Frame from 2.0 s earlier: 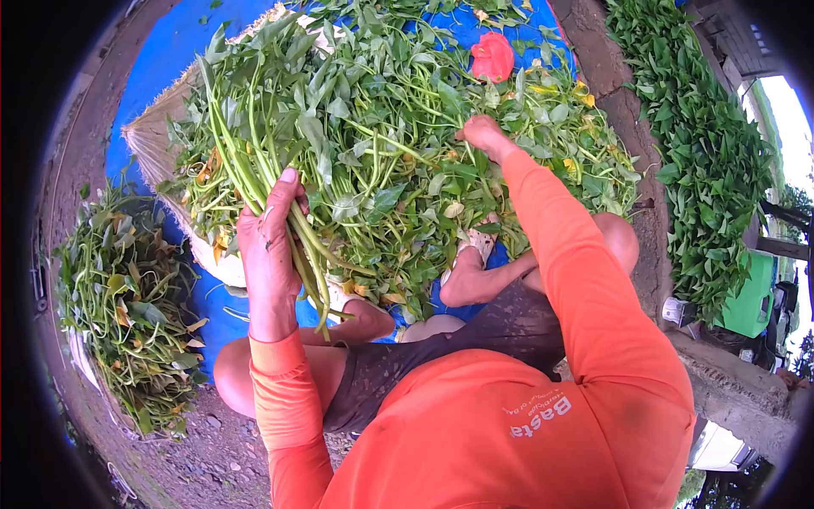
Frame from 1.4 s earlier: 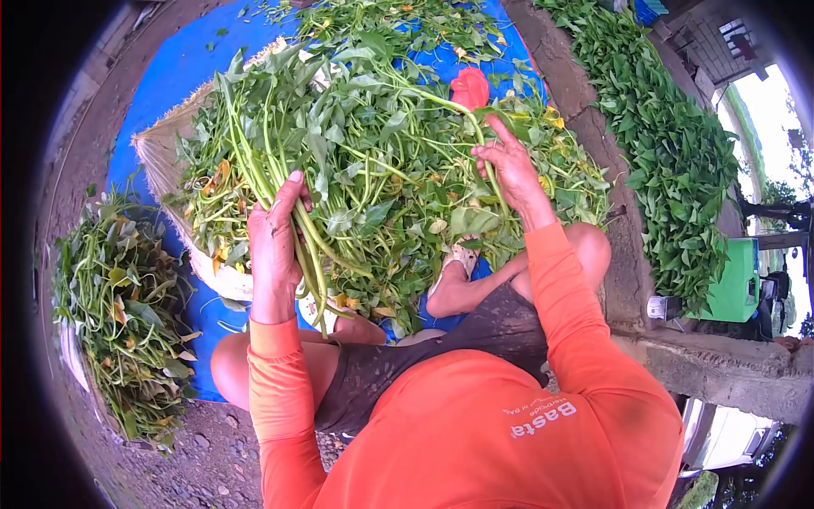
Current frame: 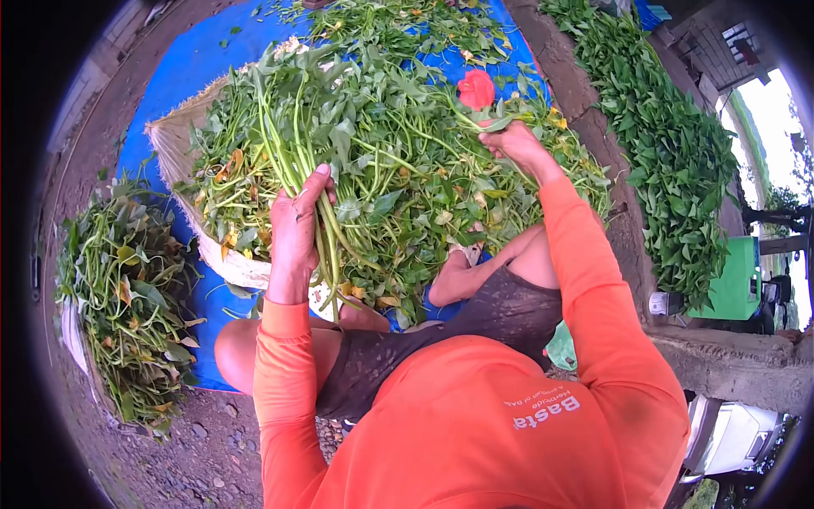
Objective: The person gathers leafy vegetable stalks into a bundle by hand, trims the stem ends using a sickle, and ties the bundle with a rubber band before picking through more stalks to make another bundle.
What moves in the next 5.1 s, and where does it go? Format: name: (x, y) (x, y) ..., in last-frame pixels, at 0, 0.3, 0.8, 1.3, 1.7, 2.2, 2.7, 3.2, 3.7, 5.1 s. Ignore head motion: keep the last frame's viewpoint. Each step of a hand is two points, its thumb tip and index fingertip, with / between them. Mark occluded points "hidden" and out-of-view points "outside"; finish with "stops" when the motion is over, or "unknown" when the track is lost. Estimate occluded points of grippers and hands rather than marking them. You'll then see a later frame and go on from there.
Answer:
bundle of leafy green stalks: (300, 165) (325, 165) (311, 171) (336, 166) (323, 171) (279, 172) (275, 166) (268, 183) (277, 147) (290, 114)
leafy green stalk: (460, 115) (414, 103) (376, 135) (395, 100) (343, 161) (312, 189) (306, 184) (297, 183) (302, 162) hidden
left hand: (325, 166)/(328, 180) (350, 160)/(358, 166) (338, 175)/(341, 180) (368, 180)/(371, 186) (339, 172)/(358, 176) (290, 158)/(307, 173) (289, 150)/(302, 166) (264, 157)/(274, 167) (273, 119)/(277, 128) (294, 110)/(299, 128)
right hand: (482, 142)/(481, 127) (436, 156)/(436, 136) (409, 190)/(401, 174) (422, 165)/(415, 150) (376, 219)/(366, 201) (408, 251)/(400, 256) (391, 226)/(400, 223) (441, 147)/(433, 159) (415, 274)/(408, 250) (460, 135)/(457, 128)

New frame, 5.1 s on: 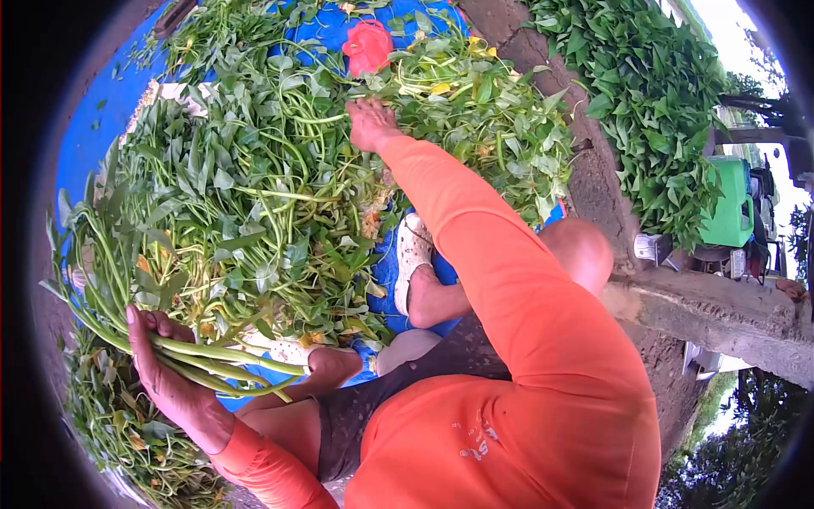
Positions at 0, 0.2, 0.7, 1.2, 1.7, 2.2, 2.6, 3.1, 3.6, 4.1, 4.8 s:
bundle of leafy green stalks: (127, 318) (125, 326) (125, 374) (178, 389) (213, 390) (316, 391) (268, 292) (239, 334) (214, 345) (225, 330) (238, 332)
leafy green stalk: (305, 118) (296, 128) (316, 50) (180, 301) (222, 348) hidden hidden hidden hidden hidden hidden
leafy green stalk: hidden hidden hidden hidden hidden hidden hidden hidden (254, 208) (215, 183) (229, 302)
left hand: (126, 311)/(145, 320) (126, 311)/(144, 318) (117, 350)/(132, 352) (192, 395)/(210, 361) (261, 404)/(260, 377) (348, 442)/(343, 419) (288, 376)/(241, 326) (260, 330)/(268, 330) (230, 333)/(243, 337) (238, 322)/(255, 326) (247, 321)/(269, 331)
right hand: (357, 123)/(351, 113) (350, 143)/(344, 139) (373, 97)/(364, 91) (325, 362)/(304, 343) (340, 447)/(278, 472) (340, 352)/(293, 373) (276, 301)/(263, 296) (201, 320)/(195, 295) (295, 212)/(296, 203) (276, 173)/(277, 169) (313, 332)/(308, 322)

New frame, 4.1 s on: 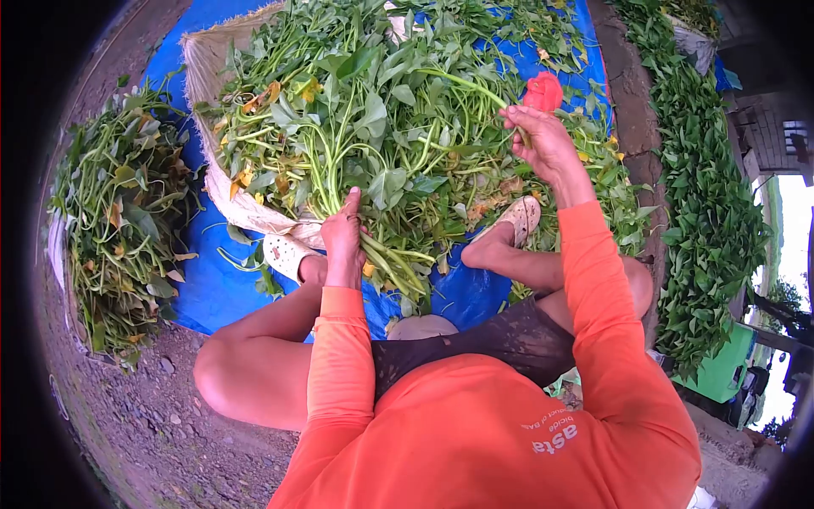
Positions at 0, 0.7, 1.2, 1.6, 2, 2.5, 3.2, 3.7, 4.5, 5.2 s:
bundle of leafy green stalks: (333, 185) (341, 196) (359, 203) (249, 212) (254, 197) (274, 189) (337, 169) (353, 177) (352, 194) (329, 184)
leafy green stalk: (458, 80) (369, 164) hidden hidden hidden hidden hidden hidden hidden hidden
handful of leafy green stalks: hidden hidden hidden hidden (377, 134) (439, 128) (434, 170) stops
leafy green stalk: hidden hidden hidden hidden hidden hidden (495, 168) (487, 67) (361, 209) hidden
left hand: (354, 187)/(361, 204) (361, 193)/(366, 217) (385, 216)/(385, 220) (279, 200)/(281, 209) (284, 193)/(286, 199) (302, 186)/(306, 199) (364, 180)/(362, 191) (378, 195)/(370, 212) (380, 201)/(380, 206) (354, 179)/(352, 186)
right hand: (510, 113)/(504, 113) (420, 241)/(417, 231) (402, 229)/(401, 226) (387, 180)/(391, 166) (371, 194)/(395, 142) (442, 141)/(437, 121) (529, 132)/(520, 131) (509, 144)/(509, 127) (414, 236)/(410, 231) (478, 256)/(481, 254)

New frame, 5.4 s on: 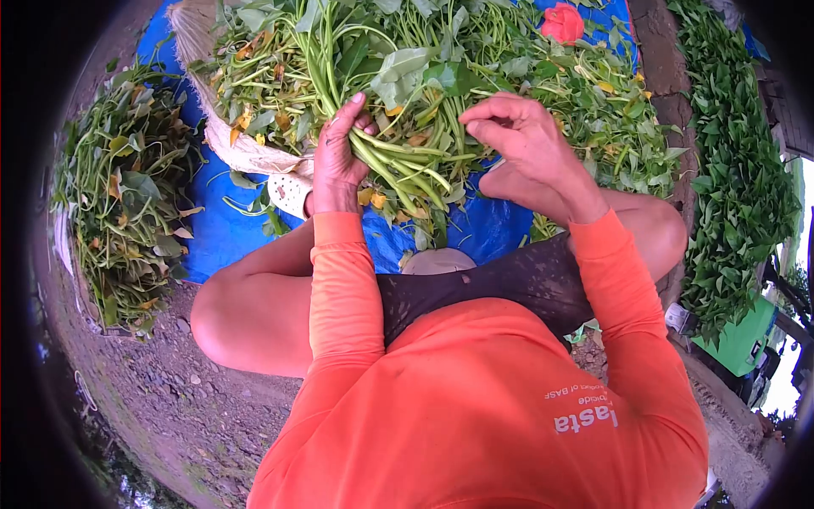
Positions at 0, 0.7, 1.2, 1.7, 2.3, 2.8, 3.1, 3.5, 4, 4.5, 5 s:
bundle of leafy green stalks: (334, 102) (355, 108) (333, 103) (330, 104) (337, 94) (369, 113) (377, 116) (361, 106) (340, 101) (331, 104) (343, 104)
leafy green stalk: hidden hidden hidden (448, 47) outside (385, 92) hidden hidden hidden hidden hidden
leafy green stalk: hidden hidden hidden hidden hidden hidden hidden hidden (463, 87) (488, 45) (485, 18)
left hand: (357, 97)/(354, 105) (379, 102)/(380, 109) (358, 96)/(357, 105) (360, 104)/(357, 114) (372, 104)/(374, 113) (386, 116)/(397, 134) (403, 127)/(409, 136) (384, 119)/(387, 132) (368, 107)/(371, 117) (360, 107)/(365, 114) (374, 110)/(378, 116)
right hand: (479, 131)/(471, 124) (402, 159)/(391, 155) (450, 154)/(448, 151) (449, 76)/(457, 79) (481, 73)/(488, 47) (404, 148)/(408, 138) (396, 147)/(403, 147) (394, 156)/(403, 157) (469, 116)/(467, 103) (516, 74)/(511, 47) (532, 80)/(530, 70)

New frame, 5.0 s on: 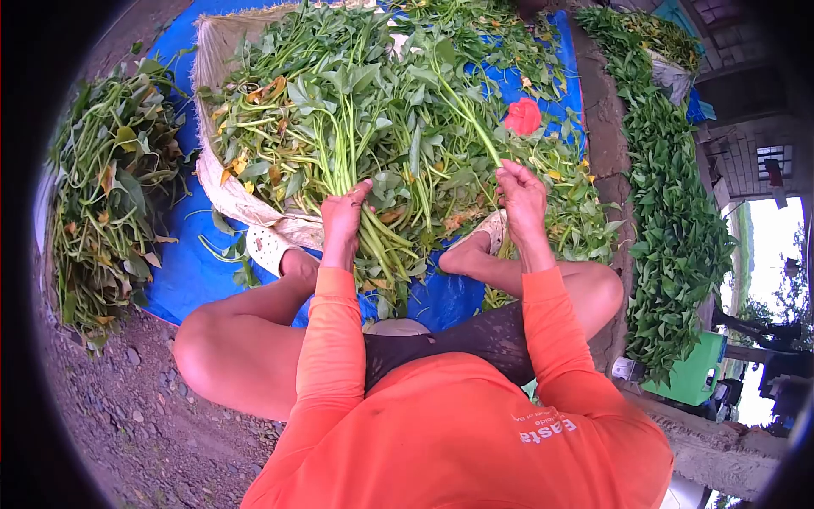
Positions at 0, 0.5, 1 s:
bundle of leafy green stalks: (343, 172) (368, 196) (368, 195)
leafy green stalk: (471, 117) (386, 199) hidden
left hand: (370, 183)/(370, 188) (385, 206)/(388, 212) (387, 218)/(387, 222)
right hand: (500, 171)/(498, 163) (405, 239)/(401, 232) (397, 253)/(394, 246)

